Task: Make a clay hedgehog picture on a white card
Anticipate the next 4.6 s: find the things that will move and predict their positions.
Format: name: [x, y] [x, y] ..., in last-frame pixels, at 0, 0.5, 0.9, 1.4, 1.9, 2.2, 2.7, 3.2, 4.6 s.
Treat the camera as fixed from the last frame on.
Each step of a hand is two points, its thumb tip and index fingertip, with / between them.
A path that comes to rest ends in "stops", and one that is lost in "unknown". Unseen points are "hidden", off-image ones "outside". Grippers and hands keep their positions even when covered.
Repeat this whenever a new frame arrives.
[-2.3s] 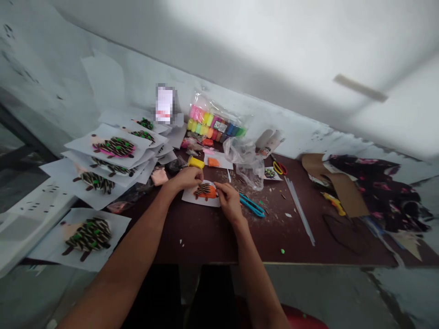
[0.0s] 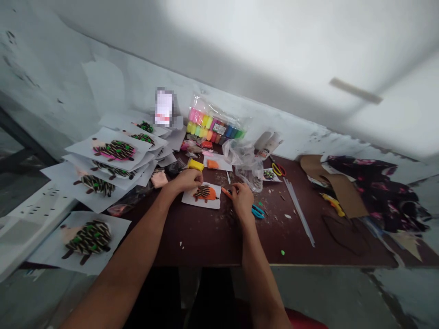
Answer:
short brown twig: hidden hidden [236, 174] [214, 186] [207, 194] hidden hidden hidden hidden
right hand: [233, 186]/[229, 186] [234, 176]/[231, 175] [236, 177]/[231, 178] [218, 190]/[210, 186] [210, 197]/[204, 200] [207, 197]/[201, 198] [204, 196]/[199, 196] [205, 196]/[198, 195] [219, 192]/[215, 191]

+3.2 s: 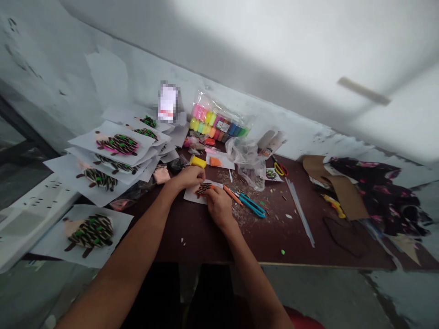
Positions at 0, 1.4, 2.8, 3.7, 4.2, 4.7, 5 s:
left hand: [199, 180]/[203, 181] [198, 174]/[202, 177] [206, 172]/[211, 170] stops
right hand: [208, 194]/[200, 193] [222, 190]/[217, 189] [217, 184]/[215, 185] [214, 188]/[207, 186] stops

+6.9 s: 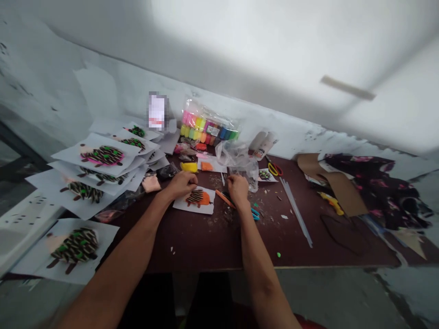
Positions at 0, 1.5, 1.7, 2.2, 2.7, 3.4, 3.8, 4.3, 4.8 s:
short brown twig: hidden [207, 191] [208, 190] [217, 187] [203, 189] hidden hidden hidden hidden
right hand: [229, 179]/[226, 179] [211, 191]/[206, 191] [212, 191]/[208, 191] [220, 186]/[218, 187] [209, 191]/[199, 188] stops

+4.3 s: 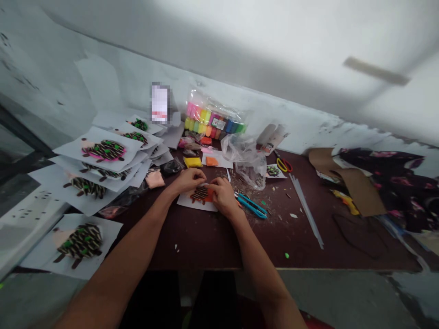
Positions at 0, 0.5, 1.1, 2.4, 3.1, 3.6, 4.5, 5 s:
right hand: [213, 189]/[202, 185] [215, 189]/[205, 186] [237, 178]/[234, 178] [217, 188]/[212, 189] [216, 189]/[211, 190] stops

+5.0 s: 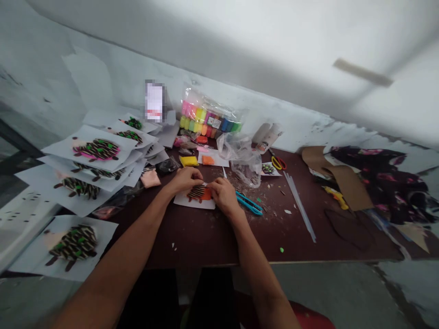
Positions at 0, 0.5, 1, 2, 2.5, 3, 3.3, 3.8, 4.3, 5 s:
short brown twig: hidden hidden [221, 182] [209, 187] [207, 188] hidden hidden hidden hidden hidden
right hand: [210, 187]/[204, 187] [237, 183]/[233, 182] [222, 182]/[219, 182] [211, 187]/[207, 189] [209, 187]/[206, 189] [207, 187]/[207, 190] [207, 187]/[207, 191] [232, 183]/[229, 184] [241, 177]/[239, 175] [239, 178]/[236, 177]

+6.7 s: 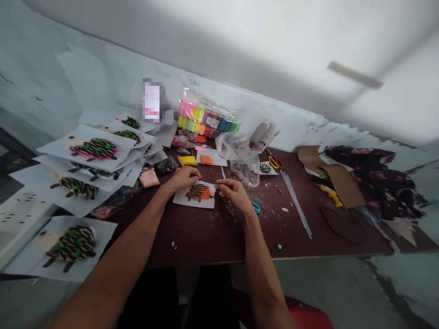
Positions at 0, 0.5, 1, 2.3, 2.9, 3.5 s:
short brown twig: [216, 185] [211, 184] [208, 188] hidden hidden hidden
left hand: [196, 177]/[200, 180] [196, 177]/[200, 179] [196, 178]/[200, 179] [200, 180]/[200, 179] [202, 182]/[200, 180] [202, 185]/[201, 179]
right hand: [218, 184]/[214, 184] [215, 186]/[207, 183] [211, 189]/[205, 190] [206, 189]/[203, 194] [205, 190]/[203, 191] [213, 187]/[209, 189]

